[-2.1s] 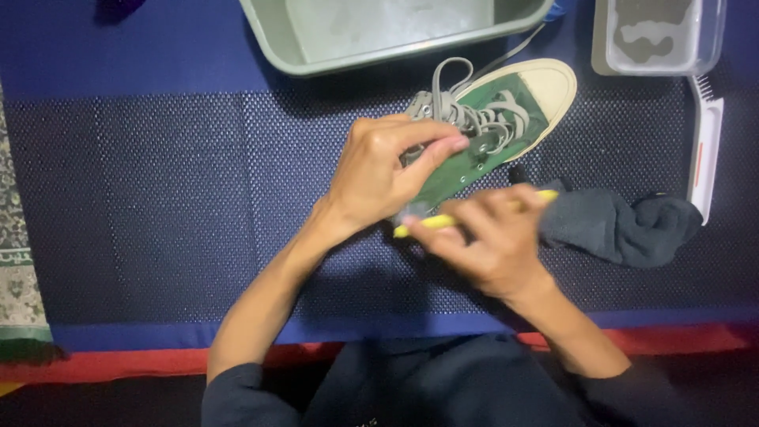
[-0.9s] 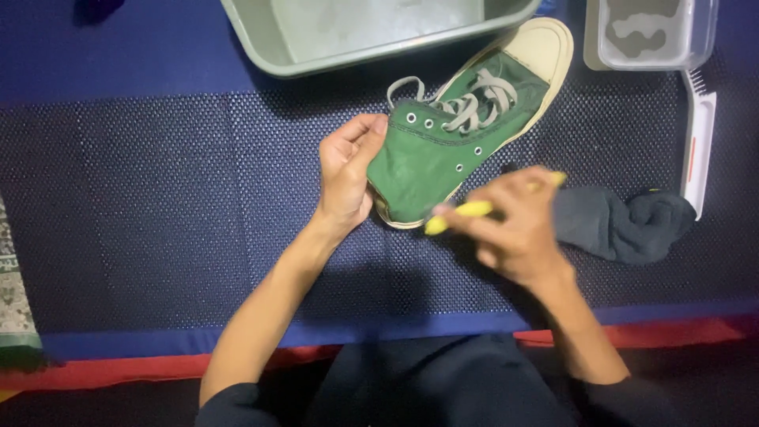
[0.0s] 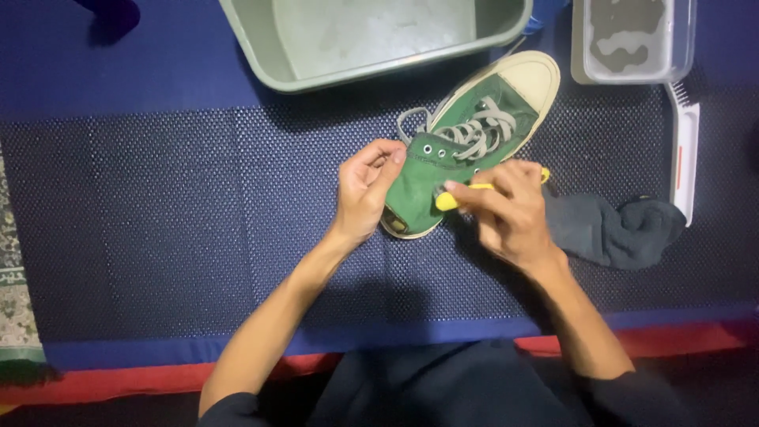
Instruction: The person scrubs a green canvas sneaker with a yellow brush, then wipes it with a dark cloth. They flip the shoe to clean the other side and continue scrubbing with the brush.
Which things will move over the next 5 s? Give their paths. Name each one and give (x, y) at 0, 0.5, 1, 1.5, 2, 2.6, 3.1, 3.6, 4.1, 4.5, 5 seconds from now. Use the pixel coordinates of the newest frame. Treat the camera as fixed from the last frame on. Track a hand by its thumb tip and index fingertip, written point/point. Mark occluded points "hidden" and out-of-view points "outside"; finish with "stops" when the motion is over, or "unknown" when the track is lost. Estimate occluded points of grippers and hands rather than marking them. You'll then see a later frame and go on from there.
yellow brush: (491, 187) (511, 150) (486, 166) (497, 147) (496, 161) (478, 180) (473, 193) (504, 169) (481, 168) (480, 176) (474, 217)
left hand: (403, 148)/(412, 148) (413, 157)/(422, 140) (406, 155)/(420, 135) (404, 153)/(432, 141) (395, 158)/(438, 148) (390, 156)/(437, 149) (416, 176)/(428, 160) (407, 165)/(409, 157) (409, 165)/(413, 157) stops
right hand: (493, 183)/(468, 195) (485, 166)/(462, 183) (481, 158)/(456, 168) (465, 160)/(449, 170) (463, 164)/(446, 159) (438, 194)/(424, 189) (459, 196)/(441, 201) (480, 176)/(459, 177) (440, 181)/(430, 171) (440, 190)/(433, 191) (443, 228)/(434, 216)

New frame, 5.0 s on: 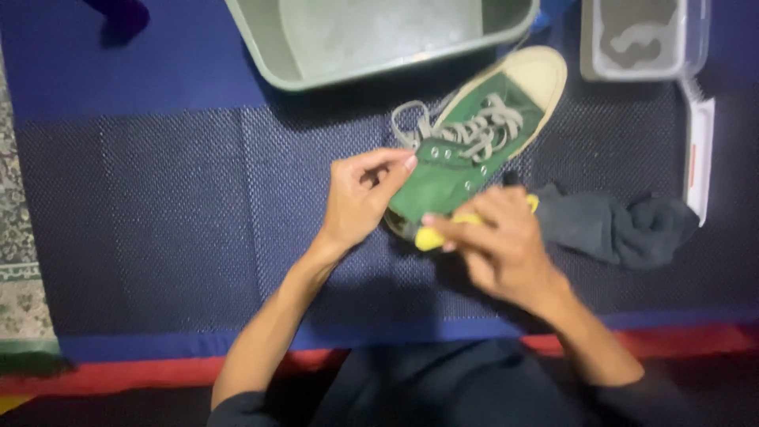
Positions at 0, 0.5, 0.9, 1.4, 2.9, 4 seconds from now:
yellow brush: (476, 221) (493, 206) (483, 214) (486, 225) (553, 172) (606, 125)
left hand: (412, 167)/(417, 158) (406, 154)/(411, 146) (399, 150)/(406, 144) (402, 154)/(412, 151) (401, 158)/(409, 155) (399, 160)/(406, 159)
right hand: (445, 231)/(435, 219) (460, 223)/(447, 217) (461, 247)/(432, 234) (469, 254)/(436, 232) (534, 167)/(527, 174) (566, 132)/(553, 131)

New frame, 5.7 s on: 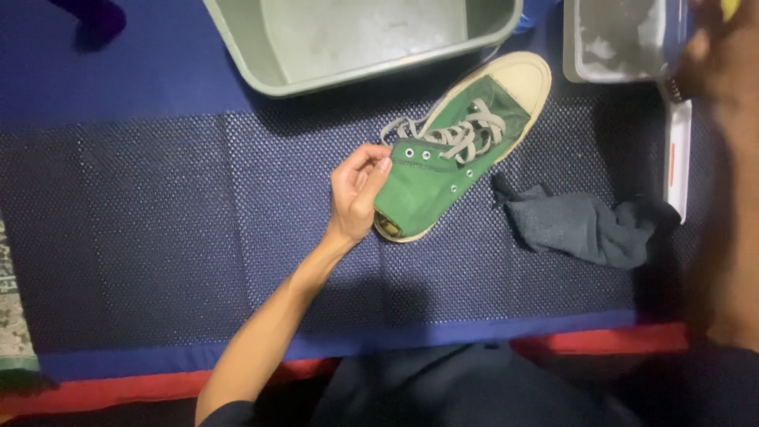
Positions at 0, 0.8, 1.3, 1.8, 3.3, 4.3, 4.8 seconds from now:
yellow brush: (726, 9) (532, 162) (580, 125) (565, 126) (551, 125) (535, 139) (545, 111)
right hand: (714, 30)/outside (511, 160)/(513, 171) (535, 130)/(531, 131) (521, 135)/(526, 148) (517, 142)/(501, 141) (510, 142)/(502, 155) (507, 134)/(514, 146)

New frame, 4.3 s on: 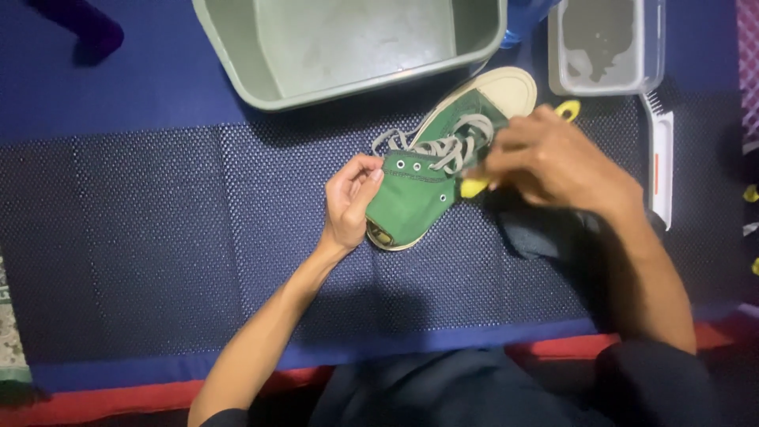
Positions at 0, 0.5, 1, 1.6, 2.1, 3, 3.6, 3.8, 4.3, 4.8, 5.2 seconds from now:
yellow brush: (519, 148) (529, 121) (514, 137) (522, 130) (512, 145) (502, 161) (490, 158) (491, 160) (508, 148) (497, 165) (478, 162)
right hand: (496, 151)/(489, 164) (493, 143)/(500, 155) (483, 163)/(482, 173) (497, 156)/(487, 164) (492, 162)/(489, 176) (484, 177)/(477, 186) (488, 165)/(467, 168) (487, 163)/(470, 173) (470, 175)/(482, 183) (480, 180)/(474, 193) (466, 171)/(454, 183)

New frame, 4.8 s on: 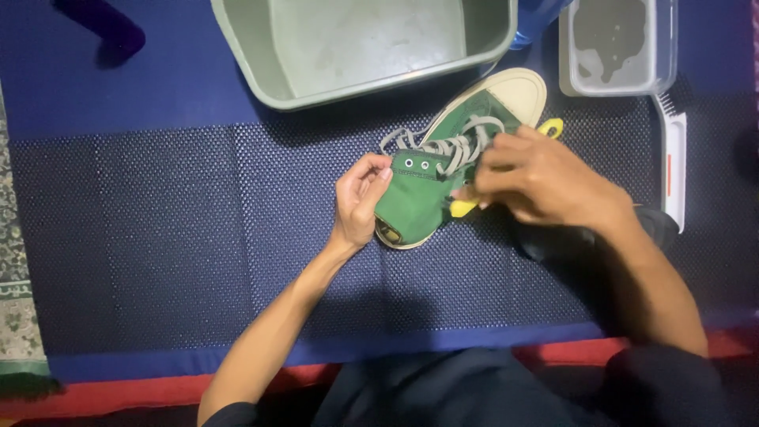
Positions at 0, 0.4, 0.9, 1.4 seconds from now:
yellow brush: (506, 167) (487, 164) (503, 134) (476, 158)
right hand: (489, 182)/(482, 194) (475, 172)/(463, 184) (474, 156)/(469, 167) (462, 166)/(453, 177)

